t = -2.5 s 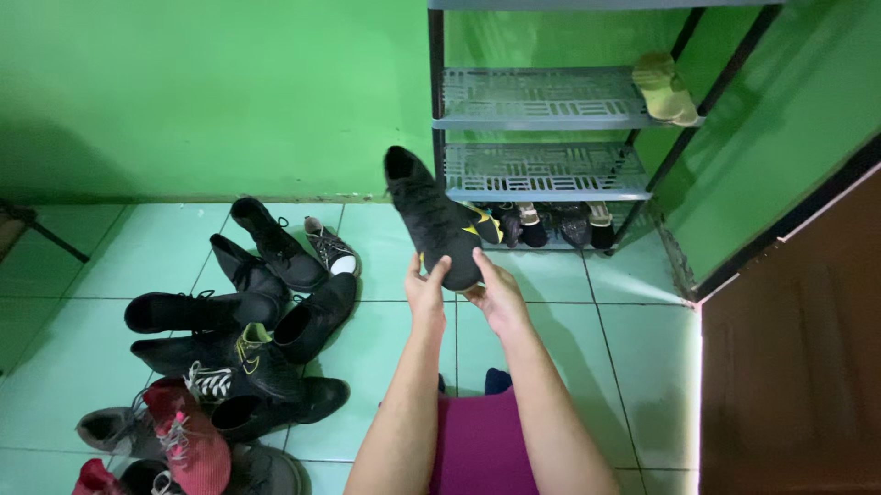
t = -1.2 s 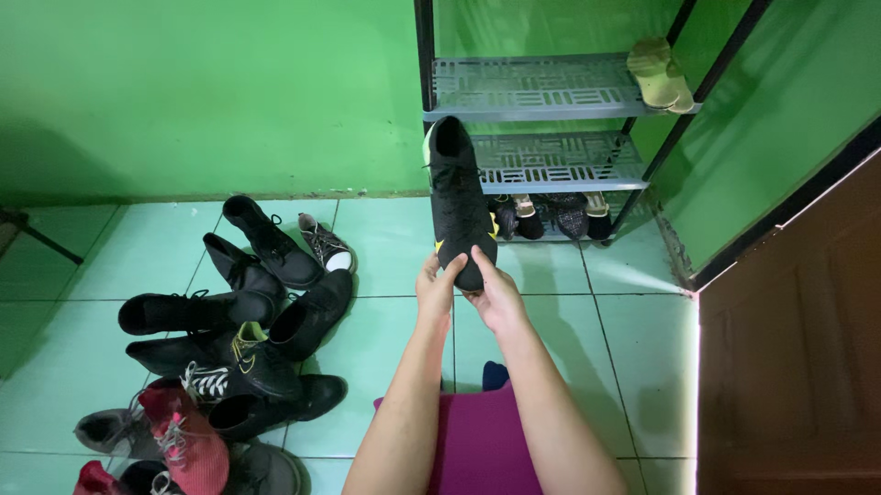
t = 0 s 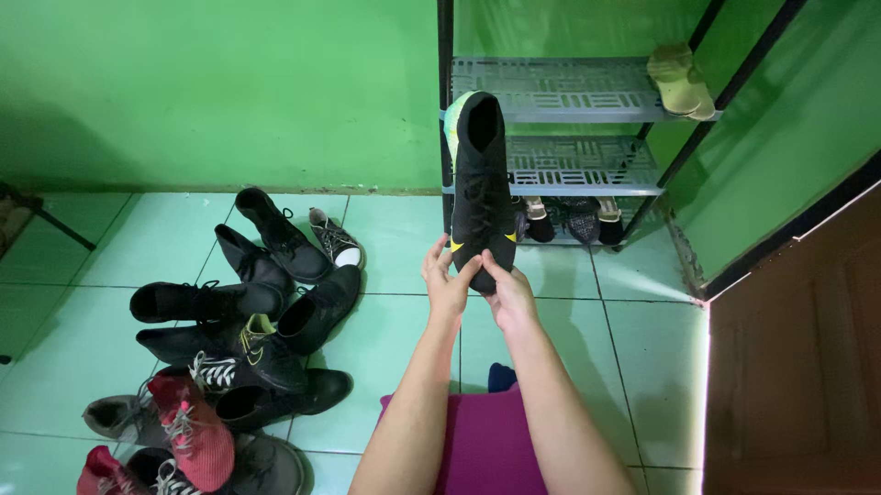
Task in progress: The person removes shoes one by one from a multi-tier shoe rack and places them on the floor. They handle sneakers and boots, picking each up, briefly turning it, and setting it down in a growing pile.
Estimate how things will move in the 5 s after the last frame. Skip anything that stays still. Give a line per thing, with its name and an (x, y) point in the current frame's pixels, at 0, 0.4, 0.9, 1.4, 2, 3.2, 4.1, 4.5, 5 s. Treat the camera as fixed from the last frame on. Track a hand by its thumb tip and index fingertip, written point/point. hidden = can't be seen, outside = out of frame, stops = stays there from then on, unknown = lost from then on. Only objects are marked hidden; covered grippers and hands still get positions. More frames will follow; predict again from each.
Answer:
black high-top soccer shoe with yellow and teal accents: (480, 193) (469, 192) (304, 257) (212, 482) (219, 400) (225, 357) stops
left hand: (481, 262)/(469, 250) (470, 253)/(460, 242) (329, 306)/(331, 299) outside (235, 416)/(247, 423) (348, 414)/(298, 419) (495, 251)/(446, 227) (499, 268)/(459, 235) (498, 269)/(460, 234)
right hand: (489, 254)/(485, 251) (494, 247)/(478, 248) (488, 247)/(474, 253) (486, 245)/(472, 252) (475, 254)/(466, 260) (496, 259)/(492, 263) (522, 259)/(519, 259) stops

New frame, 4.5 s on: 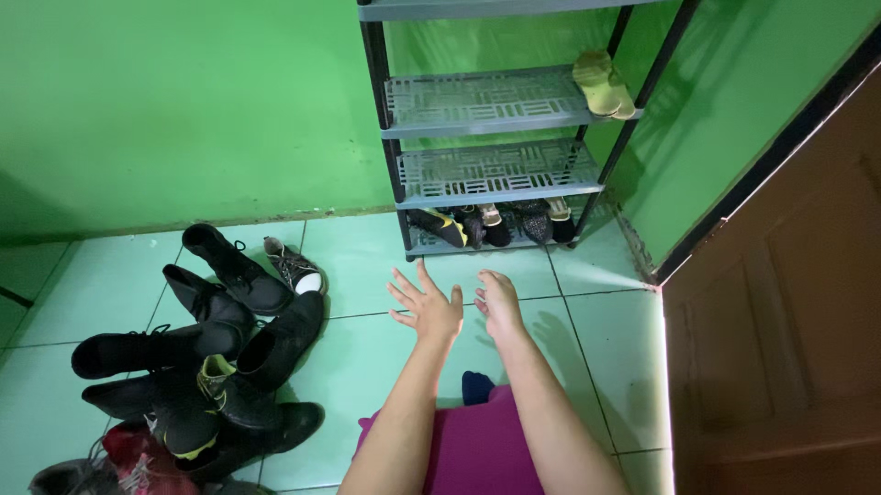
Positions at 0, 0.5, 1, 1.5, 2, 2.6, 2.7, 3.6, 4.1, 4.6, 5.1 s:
black soccer shoe with yellow swoosh and orange sole: (439, 227) (439, 227) (439, 227) (439, 227) (456, 233) (464, 246) (467, 249) (426, 175) (448, 227) (436, 236) (431, 224)
left hand: (459, 291)/(416, 262) (458, 292)/(417, 262) (467, 304)/(430, 265) (460, 286)/(425, 240) (468, 293)/(428, 231) (472, 299)/(435, 247) (469, 303)/(431, 255) (438, 285)/(411, 263) (438, 268)/(441, 271) (439, 277)/(428, 277) (440, 279)/(424, 271)
right hand: (483, 275)/(481, 270) (481, 277)/(480, 273) (480, 252)/(493, 234) (471, 262)/(493, 249) (457, 256)/(473, 254) (488, 270)/(492, 287) (493, 274)/(499, 292) (458, 223)/(452, 235) (467, 271)/(465, 289) (463, 277)/(460, 293) (454, 273)/(445, 290)

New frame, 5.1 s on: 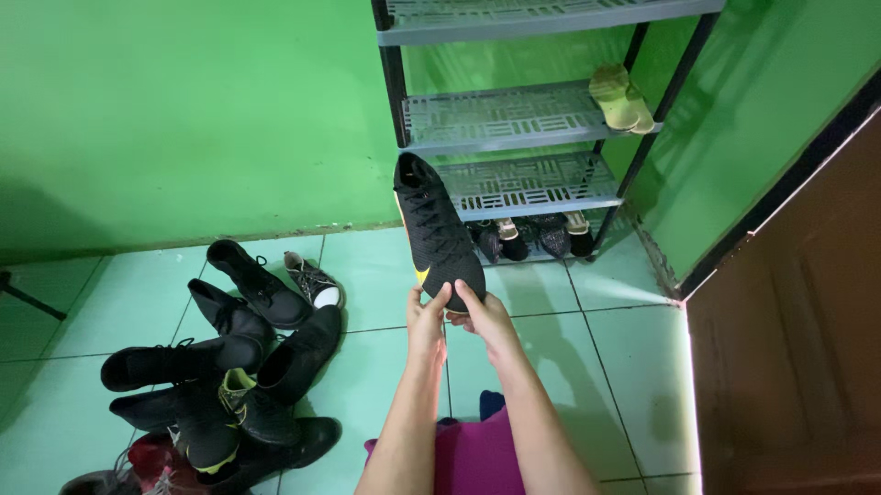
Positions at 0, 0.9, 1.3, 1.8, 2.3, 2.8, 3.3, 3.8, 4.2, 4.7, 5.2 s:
black soccer shoe with yellow swoosh and orange sole: (439, 234) (454, 206) (451, 219) (449, 226) (442, 252) (392, 265) (250, 434) (244, 488) (320, 410) (361, 382) (358, 361)
left hand: (448, 288)/(433, 279) (464, 287)/(444, 263) (457, 285)/(448, 268) (456, 287)/(446, 272) (449, 295)/(442, 292) (413, 297)/(405, 298) (277, 461)/(269, 458) outside (354, 449)/(339, 440) (375, 411)/(357, 415) (352, 384)/(348, 382)
right hand: (462, 282)/(454, 298) (475, 284)/(467, 284) (471, 284)/(463, 291) (471, 285)/(461, 293) (465, 292)/(456, 312) (448, 307)/(449, 309) (334, 340)/(343, 323) (350, 356)/(358, 339) (369, 368)/(380, 349) (358, 377)/(368, 352) (354, 375)/(364, 350)

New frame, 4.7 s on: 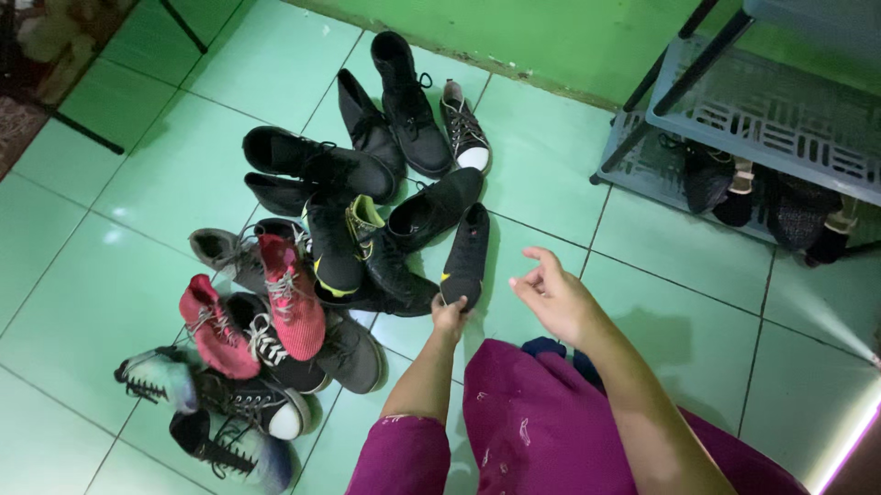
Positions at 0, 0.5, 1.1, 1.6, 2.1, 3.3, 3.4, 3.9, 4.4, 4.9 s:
black soccer shoe with yellow swoosh and orange sole: (465, 257) (470, 234) stops
black textured soccer shoe with lime lining: (706, 179) (706, 179) (706, 179) (706, 179) (706, 179) (713, 189) (705, 192) (708, 189) (689, 274) (721, 188)
left hand: (465, 290)/(443, 283) (452, 253)/(445, 246) (497, 324)/(467, 279) (678, 262)/(648, 176) (677, 302)/(670, 215) (667, 267)/(666, 175) (667, 266)/(664, 175) (685, 259)/(675, 178) (677, 302)/(665, 224) (741, 292)/(639, 243)
right hand: (513, 283)/(526, 255) (513, 281)/(527, 253) (544, 259)/(567, 251) (757, 287)/(816, 270) (747, 318)/(795, 312) (685, 198)/(710, 203) (680, 204)/(696, 208) (698, 212)/(685, 222) (691, 328)/(674, 330) (730, 273)/(719, 266)

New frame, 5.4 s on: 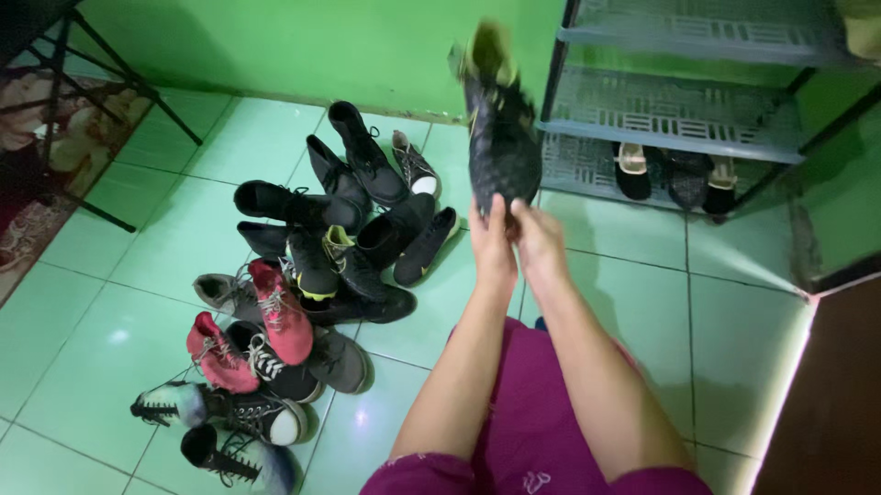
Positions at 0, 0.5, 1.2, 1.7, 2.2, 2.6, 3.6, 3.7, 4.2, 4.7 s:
black textured soccer shoe with lime lining: (498, 124) (429, 160) (449, 269) (451, 235) (456, 236) stops
left hand: (498, 199)/(486, 185) (447, 205)/(439, 202) (439, 310)/(443, 305) (435, 275)/(439, 271) (440, 270)/(423, 289) (462, 277)/(420, 262) (573, 212)/(554, 164) (572, 228)/(570, 180) (558, 222)/(537, 170) (449, 258)/(412, 228)
right hand: (516, 200)/(511, 208) (491, 214)/(483, 221) (563, 217)/(556, 211) (576, 215)/(565, 214) (580, 215)/(570, 214) (587, 214)/(582, 209) (601, 206)/(601, 205) (602, 201)/(599, 200) (591, 204)/(604, 196) (512, 202)/(520, 188)

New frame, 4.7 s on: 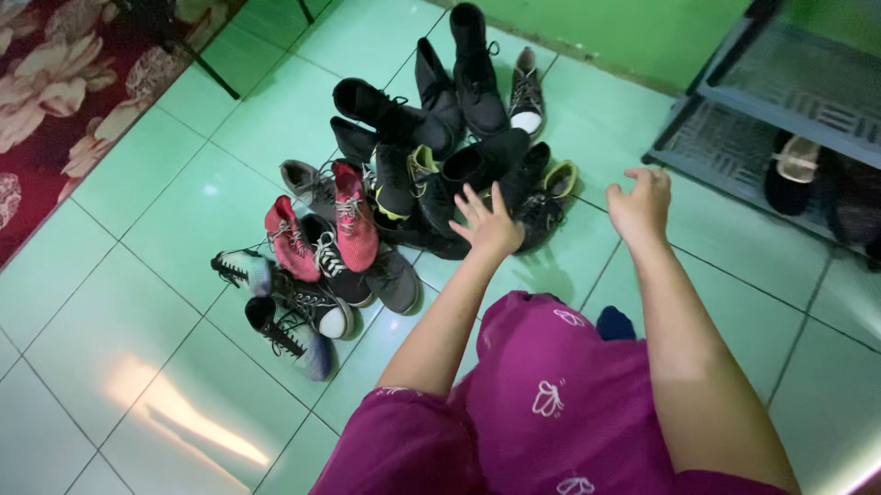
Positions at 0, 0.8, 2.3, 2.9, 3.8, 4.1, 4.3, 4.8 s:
black textured soccer shoe with lime lining: (542, 209) (536, 218) (302, 245) (314, 249) (303, 240) stops
left hand: (522, 227)/(492, 183) (517, 238)/(511, 243) (320, 272)/(306, 269) (340, 279)/(315, 281) (338, 264)/(327, 264) (373, 275)/(329, 270) (397, 261)/(352, 234) (531, 223)/(496, 146)
right hand: (615, 185)/(629, 172) (565, 253)/(577, 246) (401, 273)/(398, 256) (400, 270)/(396, 256) (402, 270)/(398, 254) (407, 247)/(405, 231) (455, 207)/(459, 182) (654, 207)/(709, 159)

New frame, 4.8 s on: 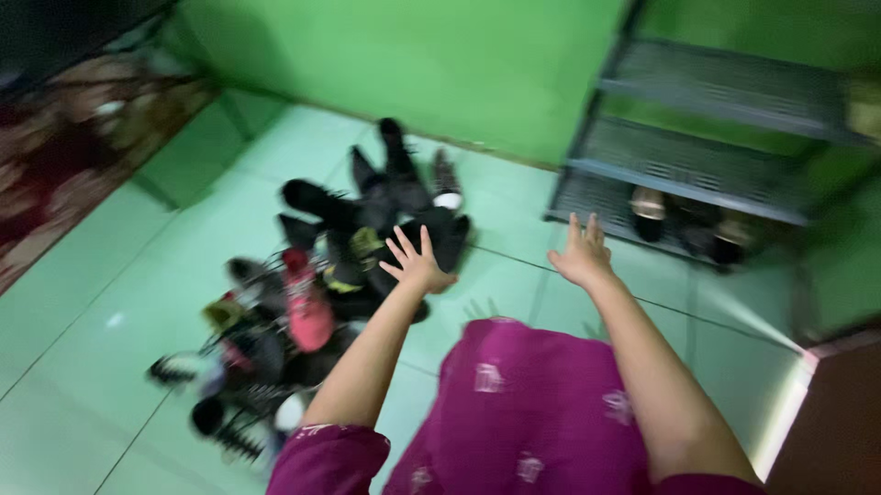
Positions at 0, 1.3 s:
left hand: (459, 283)/(420, 226) (580, 274)/(568, 231)
right hand: (549, 255)/(577, 214) (650, 274)/(660, 280)

